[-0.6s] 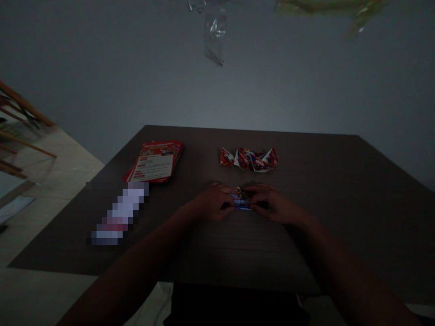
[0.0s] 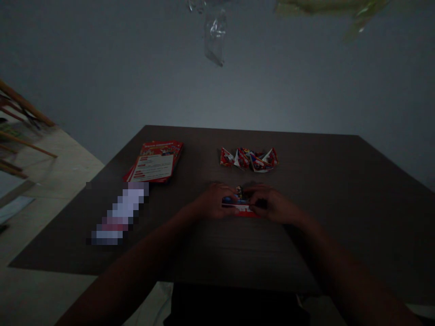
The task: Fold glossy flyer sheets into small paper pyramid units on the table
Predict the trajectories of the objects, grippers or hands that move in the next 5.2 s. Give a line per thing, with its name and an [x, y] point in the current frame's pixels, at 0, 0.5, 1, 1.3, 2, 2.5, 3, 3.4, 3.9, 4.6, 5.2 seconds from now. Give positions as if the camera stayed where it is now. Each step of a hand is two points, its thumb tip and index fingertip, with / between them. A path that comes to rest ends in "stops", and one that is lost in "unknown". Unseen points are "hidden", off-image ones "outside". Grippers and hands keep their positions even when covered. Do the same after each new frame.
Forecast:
folded blue and red flyer: [240, 204] [241, 204] [241, 203] [240, 203] [240, 202] [241, 203] [241, 203] [240, 203] [242, 203] [243, 195] [243, 193]
left hand: [238, 213]/[237, 203] [237, 205]/[238, 202] [239, 203]/[235, 200] [240, 203]/[232, 199] [232, 202]/[220, 199] [223, 203]/[215, 200] [219, 203]/[213, 201] [217, 202]/[216, 199] [221, 199]/[225, 197] [238, 211]/[241, 192] [234, 196]/[238, 192]
right hand: [253, 209]/[252, 210] [248, 206]/[246, 205] [243, 204]/[245, 203] [242, 204]/[246, 201] [245, 202]/[253, 201] [252, 202]/[261, 203] [262, 204]/[268, 203] [264, 204]/[267, 200] [260, 200]/[259, 199] [256, 191]/[258, 188] [257, 193]/[256, 187]

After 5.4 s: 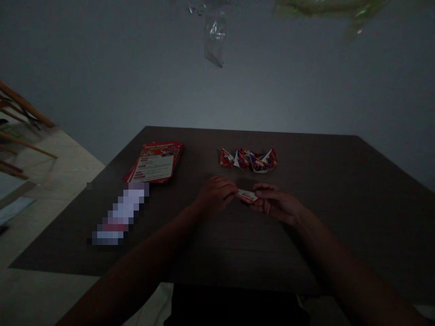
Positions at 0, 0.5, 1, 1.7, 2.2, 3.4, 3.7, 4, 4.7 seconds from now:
folded blue and red flyer: [243, 195] [229, 184] [235, 191] [244, 181] [245, 180] [251, 177] stops
left hand: [235, 195]/[238, 193] [232, 189]/[228, 187] [239, 195]/[236, 190] [236, 189]/[236, 191] [239, 191]/[237, 192] [239, 192]/[236, 190] [240, 190]/[229, 189] [242, 190]/[226, 188] [242, 189]/[241, 192]
right hand: [257, 193]/[255, 189] [260, 184]/[259, 186] [249, 194]/[249, 192] [257, 186]/[262, 188] [249, 192]/[252, 191] stops

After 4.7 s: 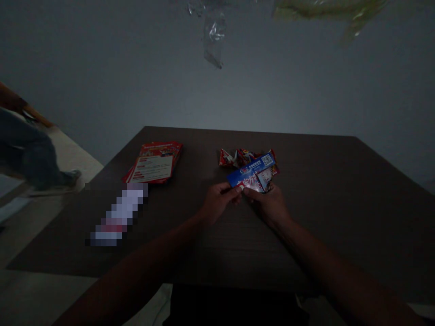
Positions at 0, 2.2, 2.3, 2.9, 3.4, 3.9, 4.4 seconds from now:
folded blue and red flyer: [253, 176] [253, 176] [252, 176] [244, 179] [252, 161] [238, 170] [232, 168]
left hand: [241, 189]/[240, 193] [242, 188]/[242, 195] [240, 188]/[240, 195] [225, 180]/[224, 186] [242, 202]/[250, 198] [245, 195]/[248, 192] [240, 190]/[240, 187]
right hand: [246, 190]/[251, 186] [245, 192]/[252, 182] [245, 191]/[252, 181] [262, 180]/[265, 183] [259, 181]/[261, 181] [252, 188]/[253, 190] [250, 192]/[248, 194]

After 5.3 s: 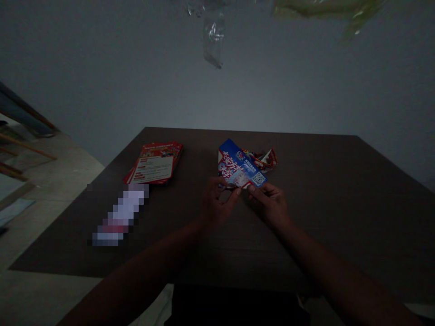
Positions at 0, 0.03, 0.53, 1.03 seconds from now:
folded blue and red flyer: [238, 168] [239, 167] [237, 176] [235, 180]
left hand: [238, 191]/[227, 185] [237, 190]/[223, 183] [228, 180]/[230, 179] [240, 189]/[237, 188]
right hand: [251, 188]/[252, 197] [251, 187]/[253, 196] [251, 188]/[248, 186] [247, 189]/[250, 194]

